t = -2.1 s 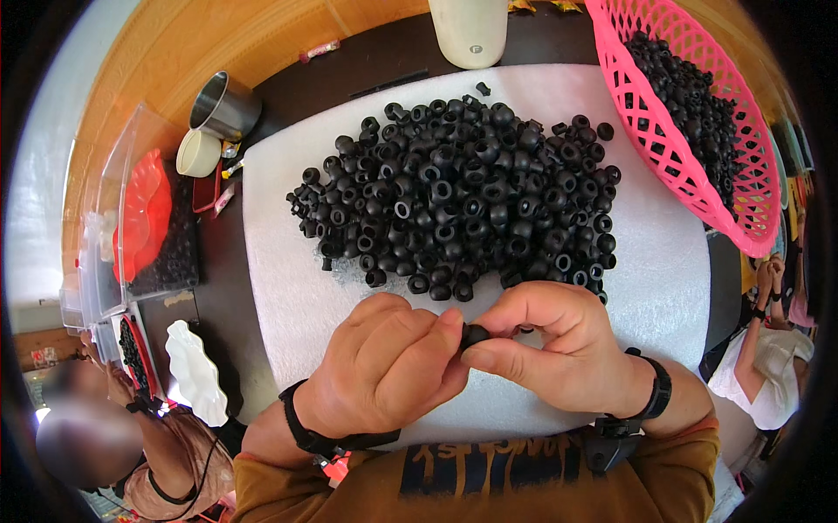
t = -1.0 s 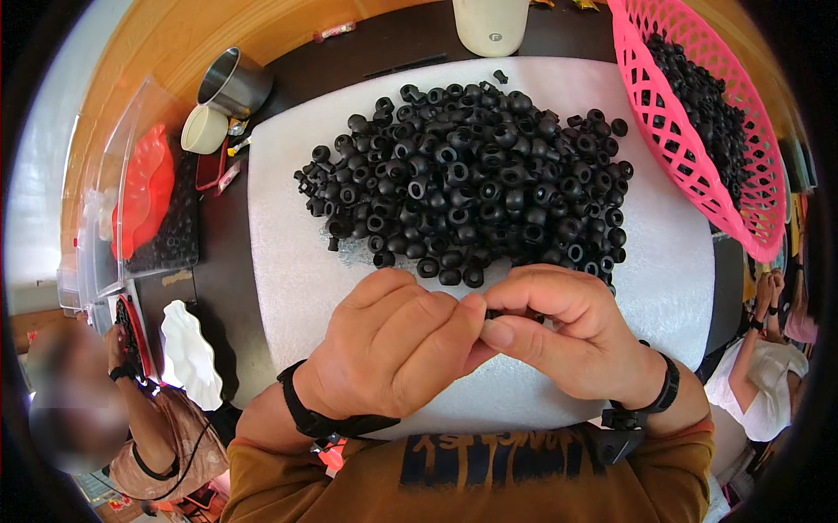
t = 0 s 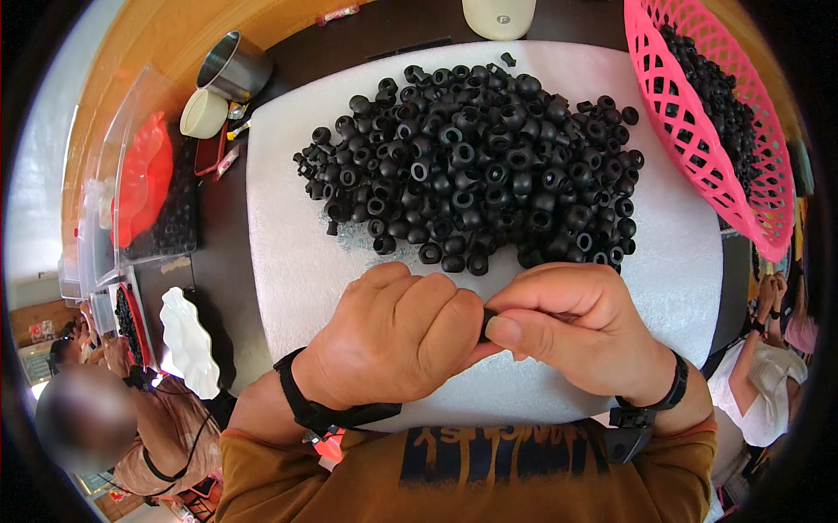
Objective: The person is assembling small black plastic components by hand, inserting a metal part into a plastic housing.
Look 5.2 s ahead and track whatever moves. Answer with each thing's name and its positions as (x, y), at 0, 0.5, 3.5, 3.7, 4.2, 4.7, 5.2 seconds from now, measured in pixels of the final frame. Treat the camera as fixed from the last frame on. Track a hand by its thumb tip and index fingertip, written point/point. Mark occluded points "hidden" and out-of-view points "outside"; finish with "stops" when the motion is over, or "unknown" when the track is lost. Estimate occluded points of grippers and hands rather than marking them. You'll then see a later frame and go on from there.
left hand: (476, 331)/(459, 304) (459, 326)/(469, 304) outside/(258, 494) unknown
right hand: (498, 329)/(482, 335) (512, 326)/(488, 327) (398, 505)/(399, 470) (387, 521)/(382, 488) outside/(528, 522) (397, 466)/(421, 446) (412, 442)/(394, 424)

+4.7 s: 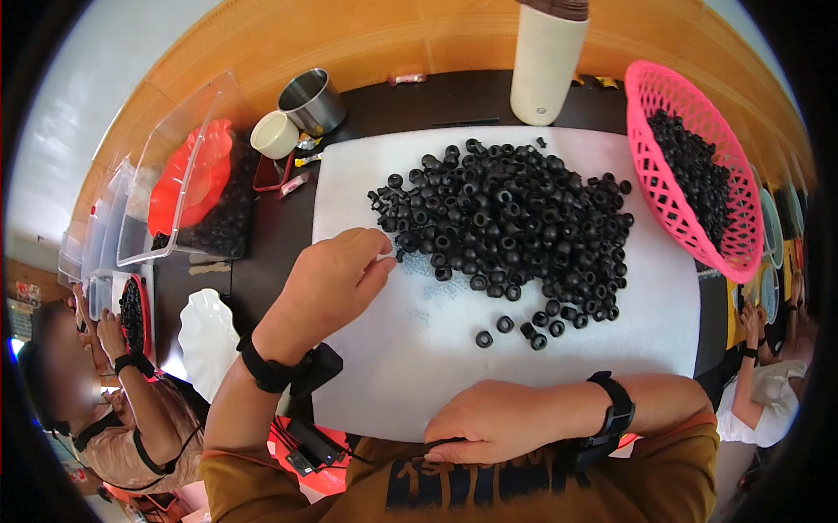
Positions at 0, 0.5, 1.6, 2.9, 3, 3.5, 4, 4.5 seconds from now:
black round plastic housing: hidden hidden hidden (483, 307) (456, 316) (450, 325) (445, 400) (440, 417)
left hand: (387, 261)/(382, 252) (388, 270)/(392, 257) (449, 280)/(451, 268) (472, 320)/(477, 293) (454, 329)/(454, 297) (436, 339)/(448, 303) (392, 301)/(392, 289) (413, 324)/(414, 302)
right hand: (433, 461)/(451, 447) (455, 431)/(431, 423) (442, 420)/(432, 416) (443, 421)/(439, 426) (442, 404)/(438, 413) (470, 320)/(436, 318) (455, 403)/(440, 403) (446, 422)/(444, 418)

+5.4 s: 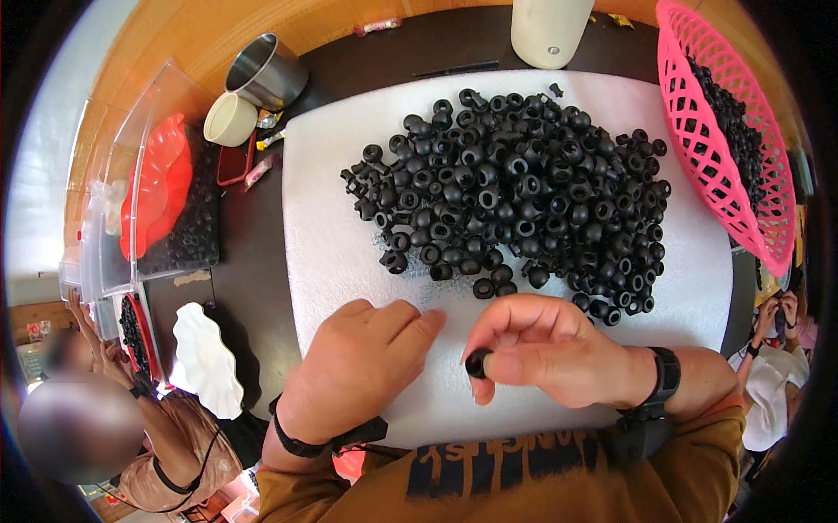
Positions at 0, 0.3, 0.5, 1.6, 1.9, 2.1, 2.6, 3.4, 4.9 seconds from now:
black round plastic housing: (478, 362) (477, 355) (475, 356) (448, 365) (437, 413) (426, 487) hidden hidden (494, 312)
left hand: (414, 345)/(428, 321) (412, 354)/(425, 334) (416, 353)/(431, 328) (439, 378)/(450, 344) (442, 428)/(426, 395) outside/(369, 502) (539, 329)/(583, 302) (527, 294)/(548, 278) (452, 313)/(462, 263)
right hand: (492, 365)/(467, 355) (494, 355)/(470, 345) (493, 356)/(467, 346) (474, 369)/(435, 355) (465, 428)/(421, 425) (446, 496)/(411, 493) outside outside/(445, 522) (503, 333)/(474, 306)

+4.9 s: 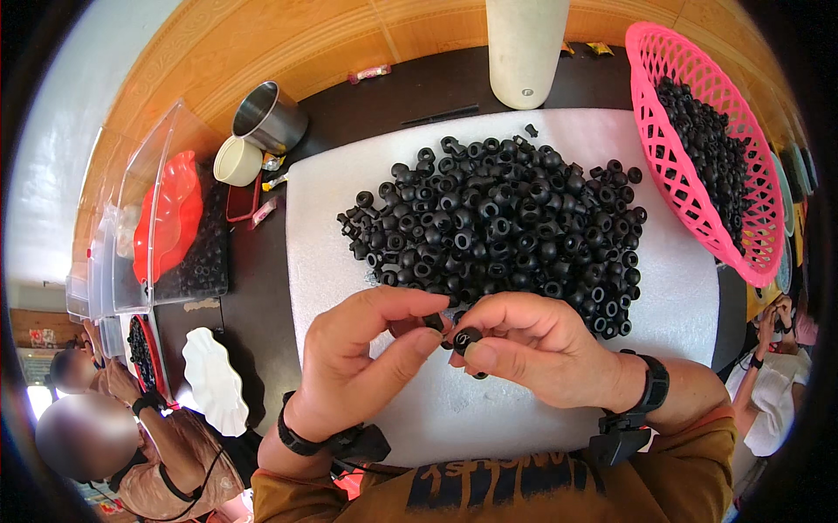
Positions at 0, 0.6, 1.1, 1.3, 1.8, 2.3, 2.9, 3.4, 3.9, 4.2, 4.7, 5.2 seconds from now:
small black plastic plunger: (433, 323) (446, 336) (452, 343) (456, 342) (454, 345) (459, 350) (456, 352) (450, 341) (454, 339) (458, 335) (462, 340) hidden
left hand: (430, 342)/(437, 299) (441, 347)/(444, 317) (445, 351)/(448, 320) (447, 351)/(454, 320) (435, 346)/(453, 318) (429, 349)/(457, 327) (437, 356)/(455, 327) (441, 355)/(453, 319) (437, 345)/(450, 315) (445, 342)/(453, 317) (463, 355)/(461, 317) (456, 346)/(465, 323)
right hand: (475, 359)/(450, 336) (465, 362)/(459, 337) (463, 363)/(468, 340) (464, 363)/(473, 342) (466, 368)/(465, 341) (469, 366)/(463, 348) (469, 370)/(476, 344) (468, 364)/(469, 337) (468, 356)/(476, 332) (469, 354)/(473, 329) (477, 350)/(459, 333) (475, 356)/(455, 341)

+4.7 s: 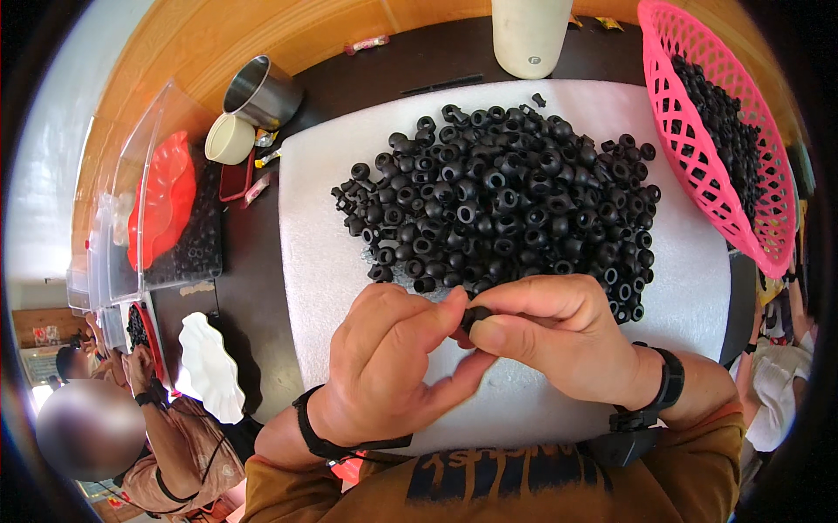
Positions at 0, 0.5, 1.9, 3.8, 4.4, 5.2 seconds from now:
black round plastic housing: (482, 357) (482, 357) hidden (483, 354) (464, 354) (514, 311)
left hand: (466, 338)/(464, 296) (458, 329)/(468, 303) (427, 333)/(427, 310) (469, 361)/(481, 342) (469, 359)/(463, 331) (376, 301)/(370, 299)
right hand: (481, 334)/(461, 314) (479, 340)/(457, 323) (445, 341)/(419, 336) (696, 144)/(627, 130) (495, 337)/(461, 321) (525, 324)/(500, 291)

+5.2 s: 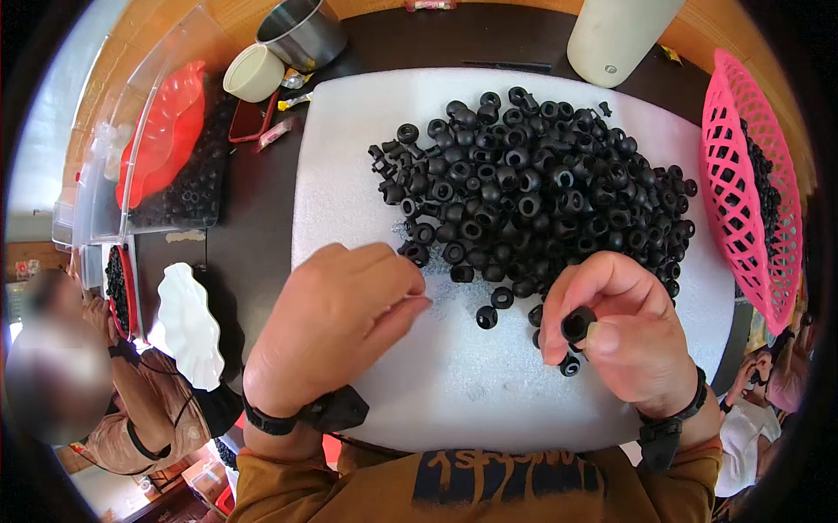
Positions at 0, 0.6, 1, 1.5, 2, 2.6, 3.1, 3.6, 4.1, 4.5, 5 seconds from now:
black round plastic housing: (577, 324) (569, 327) (543, 338) (520, 349) (511, 350) (477, 468) (483, 501) outside (478, 520) (473, 521) (609, 312)
small metal spring: hidden hidden (465, 329) (498, 356) hidden hidden hidden hidden hidden hidden hidden
left hand: (404, 283)/(398, 280) (417, 328)/(414, 311) (438, 337)/(447, 327) (468, 351)/(482, 348) (470, 366)/(501, 356) (446, 479)/(452, 483) outside (519, 337)/(543, 324) (518, 304)/(539, 292) (516, 318)/(540, 305) (503, 316)/(519, 288)
right hand: (589, 340)/(565, 300) (575, 346)/(557, 300) (546, 356)/(541, 318) (527, 366)/(517, 332) (515, 376)/(503, 340) (500, 482)/(456, 472) outside outside outside outside (628, 318)/(596, 304)

